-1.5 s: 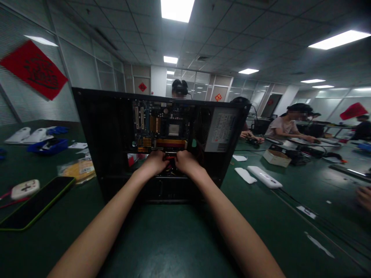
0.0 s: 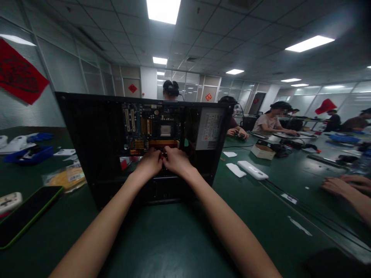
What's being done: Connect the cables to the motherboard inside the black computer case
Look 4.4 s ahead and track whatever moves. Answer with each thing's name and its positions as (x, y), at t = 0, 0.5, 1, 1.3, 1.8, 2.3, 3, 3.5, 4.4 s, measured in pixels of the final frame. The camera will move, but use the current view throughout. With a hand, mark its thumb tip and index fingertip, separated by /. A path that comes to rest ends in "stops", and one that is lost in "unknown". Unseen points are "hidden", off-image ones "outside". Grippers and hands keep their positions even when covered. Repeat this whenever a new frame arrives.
left hand: (160, 159)/(161, 158) (161, 157)/(162, 158) (162, 157)/(161, 159) (166, 160)/(165, 162) (165, 156)/(166, 145) (160, 151)/(163, 150) (157, 159)/(159, 156) stops
right hand: (164, 157)/(165, 154) (166, 154)/(165, 155) (169, 158)/(166, 155) (171, 158)/(168, 156) (171, 154)/(169, 151) (171, 153)/(170, 149) (171, 159)/(169, 160) stops

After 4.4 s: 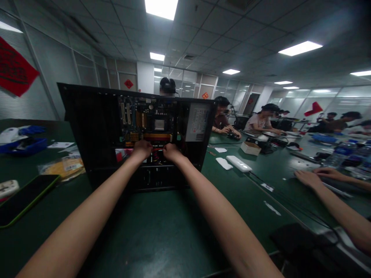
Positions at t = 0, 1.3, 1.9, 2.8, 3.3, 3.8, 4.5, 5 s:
left hand: (151, 148)/(153, 149) (157, 151)/(155, 149) (157, 152)/(155, 150) stops

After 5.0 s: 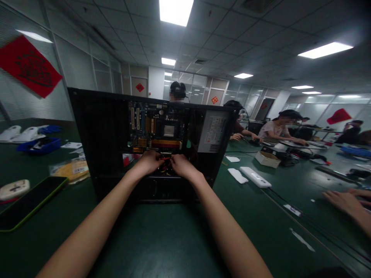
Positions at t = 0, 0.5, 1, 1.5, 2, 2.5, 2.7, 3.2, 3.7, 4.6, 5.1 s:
left hand: (163, 162)/(163, 161) (163, 159)/(164, 158) (164, 158)/(162, 158) (164, 158)/(163, 158) (165, 161)/(162, 161) (163, 159)/(164, 156) (164, 159)/(164, 158) (163, 159)/(161, 155) (164, 161)/(166, 155) (163, 159)/(169, 158) (163, 158)/(169, 154)
right hand: (172, 161)/(169, 163) (173, 158)/(171, 160) (174, 159)/(173, 157) (180, 187)/(180, 185) (212, 188)/(210, 184) (211, 192)/(207, 195) (211, 192)/(207, 188) (257, 165)/(269, 154) (301, 171)/(321, 163) (205, 193)/(198, 188) (232, 172)/(230, 161)

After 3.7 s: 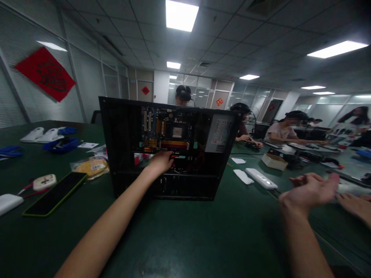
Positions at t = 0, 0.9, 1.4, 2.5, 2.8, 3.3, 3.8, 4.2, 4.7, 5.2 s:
right hand: (306, 170)/(326, 163) (212, 189)/(205, 184) (238, 171)/(236, 160) (177, 161)/(177, 161) (177, 159)/(177, 159) (179, 158)/(179, 160) stops

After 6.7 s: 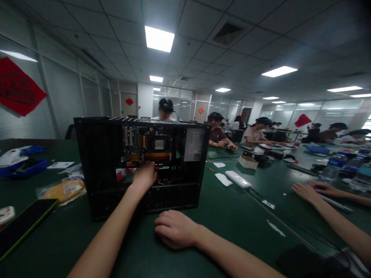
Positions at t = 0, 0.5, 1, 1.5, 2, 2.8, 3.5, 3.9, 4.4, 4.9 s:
right hand: (161, 237)/(156, 233) (161, 235)/(156, 234) (166, 212)/(164, 211) (165, 170)/(164, 173) (165, 170)/(164, 172) (165, 170)/(164, 171) (165, 169)/(164, 171) (164, 168)/(164, 170) (165, 166)/(165, 169) (164, 165)/(164, 167)

